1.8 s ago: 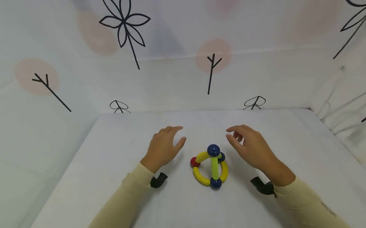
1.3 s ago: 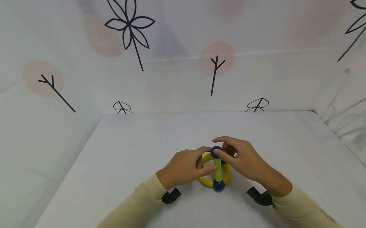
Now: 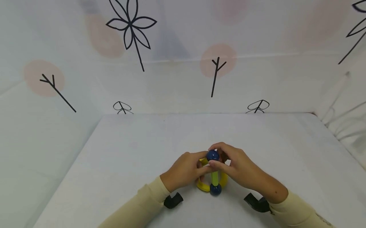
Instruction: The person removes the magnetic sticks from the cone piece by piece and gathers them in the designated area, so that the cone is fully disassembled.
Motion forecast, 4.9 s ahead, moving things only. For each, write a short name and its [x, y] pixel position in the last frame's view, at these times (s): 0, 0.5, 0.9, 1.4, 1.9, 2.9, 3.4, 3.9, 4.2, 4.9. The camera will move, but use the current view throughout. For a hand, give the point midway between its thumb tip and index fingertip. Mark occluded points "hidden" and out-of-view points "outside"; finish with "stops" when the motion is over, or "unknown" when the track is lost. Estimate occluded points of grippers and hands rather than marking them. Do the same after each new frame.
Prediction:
blue magnetic ball: [213, 156] [213, 156] [213, 156] [213, 156] [213, 155] [214, 155] [213, 155] [214, 154] [214, 154] [227, 139]
yellow curved stick: [224, 179] [224, 179] [223, 179] [223, 178] [223, 178] [223, 177] [223, 177] [223, 176] [223, 175] [224, 171]
right hand: [214, 159] [214, 158] [214, 158] [214, 157] [214, 157] [214, 155] [214, 156] [215, 156] [215, 155] [229, 141]

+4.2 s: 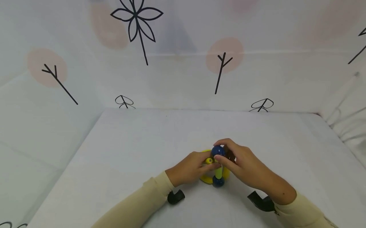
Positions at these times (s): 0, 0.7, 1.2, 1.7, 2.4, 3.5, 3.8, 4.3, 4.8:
blue magnetic ball: [218, 152] [231, 137] [234, 147] [234, 148] hidden [233, 148] stops
yellow straight stick: [208, 161] [209, 161] [208, 162] [208, 162] [208, 162] [208, 166] [207, 169] [209, 173] [210, 172]
left hand: [227, 163] [226, 166] [228, 162] [228, 161] [227, 163] [225, 169] stops
right hand: [219, 153] [234, 139] [236, 147] [236, 149] [230, 159] [220, 167] [219, 165] [221, 166] [223, 166]

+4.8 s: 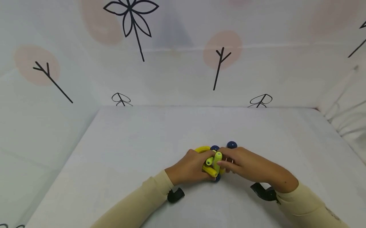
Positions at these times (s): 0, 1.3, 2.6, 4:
lime green straight stick: [217, 162] [254, 146] [256, 151] [256, 151]
lime green straight stick: [210, 161] [211, 160] [210, 158] [220, 154]
yellow straight stick: [209, 170] [210, 171] [207, 167] [202, 165]
blue magnetic ball: [216, 177] [216, 178] [213, 177] [201, 182]
blue magnetic ball: [214, 149] [216, 150] [217, 151] [211, 158]
yellow curved stick: [222, 170] [223, 164] [221, 169] [213, 174]
left hand: [223, 169] [224, 172] [219, 164] [213, 160]
right hand: [222, 164] [257, 141] [220, 156] [221, 159]

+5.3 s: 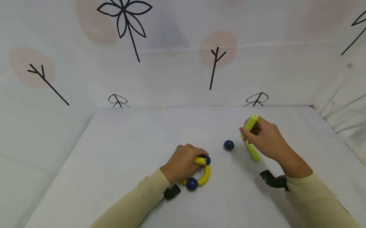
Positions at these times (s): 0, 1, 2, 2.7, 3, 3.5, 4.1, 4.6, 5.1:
lime green straight stick: [249, 126] [258, 144] [256, 146] stops
yellow straight stick: [199, 161] [199, 161] [199, 161] [197, 162] [196, 162] [197, 160] [200, 165] [200, 172] [199, 173]
red magnetic ball: hidden hidden hidden hidden [183, 156] [200, 150] [205, 152] stops
blue magnetic ball: [192, 184] [192, 184] [193, 184] [191, 185] [190, 184] [180, 166] hidden hidden hidden
blue magnetic ball: [206, 160] [207, 159] [207, 159] [208, 163] [210, 165] [203, 177] [205, 180] stops
yellow curved stick: [184, 182] [184, 182] [183, 181] [181, 179] [180, 174] [188, 151] [192, 154] stops
yellow curved stick: [205, 176] [206, 175] [206, 175] [206, 179] [205, 181] [187, 177] stops
yellow curved stick: hidden hidden hidden [197, 156] [197, 156] [207, 160] hidden hidden hidden
left hand: [211, 161] [212, 161] [211, 160] [206, 162] [193, 159] [199, 154] [205, 159] stops
right hand: [248, 130] [256, 140] [253, 132] [217, 163] [214, 166] [213, 175] [207, 167] stops

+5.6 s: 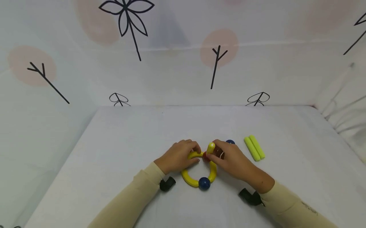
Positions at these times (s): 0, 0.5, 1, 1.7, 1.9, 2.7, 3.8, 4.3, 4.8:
yellow straight stick: [210, 150] [211, 149] [212, 149] [260, 122] [262, 128] [265, 144] [262, 146] stops
red magnetic ball: [206, 156] [204, 159] [204, 160] [204, 161] [204, 161] [204, 161] [204, 161] [206, 163] [209, 163]
blue magnetic ball: hidden [180, 173] hidden hidden hidden hidden [180, 173] [183, 176] [189, 182]
blue magnetic ball: [204, 184] [203, 188] [202, 189] [202, 190] [202, 190] [202, 190] [202, 190] [208, 193] [218, 193]
yellow curved stick: [194, 155] [194, 158] [194, 159] [195, 159] [195, 159] [195, 159] [194, 158] [195, 161] [198, 164]
yellow curved stick: [189, 180] [186, 185] [186, 187] [186, 187] [186, 187] [186, 186] [186, 187] [190, 191] [202, 197]
yellow curved stick: [213, 171] [211, 175] [210, 176] [211, 176] [210, 176] [211, 176] [210, 176] [214, 177] [221, 179]
left hand: [205, 158] [211, 159] [212, 161] [212, 163] [212, 163] [212, 163] [206, 160] [205, 163] [208, 165]
right hand: [213, 156] [212, 155] [214, 152] [261, 119] [263, 125] [265, 138] [255, 130] [222, 166] [219, 171]

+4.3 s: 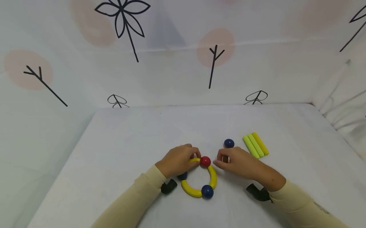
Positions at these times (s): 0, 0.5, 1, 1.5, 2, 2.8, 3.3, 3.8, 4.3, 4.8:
red magnetic ball: [205, 162] [208, 162] [208, 162] [209, 160] [214, 157] [214, 158] [216, 160] [217, 159] [215, 164] [214, 162]
blue magnetic ball: [182, 175] [189, 181] [189, 182] [189, 182] [186, 177] [184, 171] [183, 169] [179, 164] [175, 159] [175, 159]
blue magnetic ball: [208, 192] [218, 192] [219, 192] [219, 190] [216, 186] [211, 184] [208, 185] [207, 186] [199, 181] hidden
yellow curved stick: [194, 160] [197, 164] [197, 163] [195, 163] [190, 158] [187, 152] [186, 151] [184, 153] [182, 148] [182, 148]
yellow curved stick: [190, 191] [202, 196] [201, 196] [203, 195] [199, 190] [194, 185] [191, 184] hidden hidden hidden
yellow curved stick: [213, 176] [220, 178] [221, 178] [221, 176] [221, 173] [220, 173] [219, 175] [219, 176] [212, 179] [211, 176]
left hand: [205, 162] [208, 165] [208, 166] [205, 165] [198, 159] [196, 153] [198, 149] [217, 183] [208, 184] [210, 184]

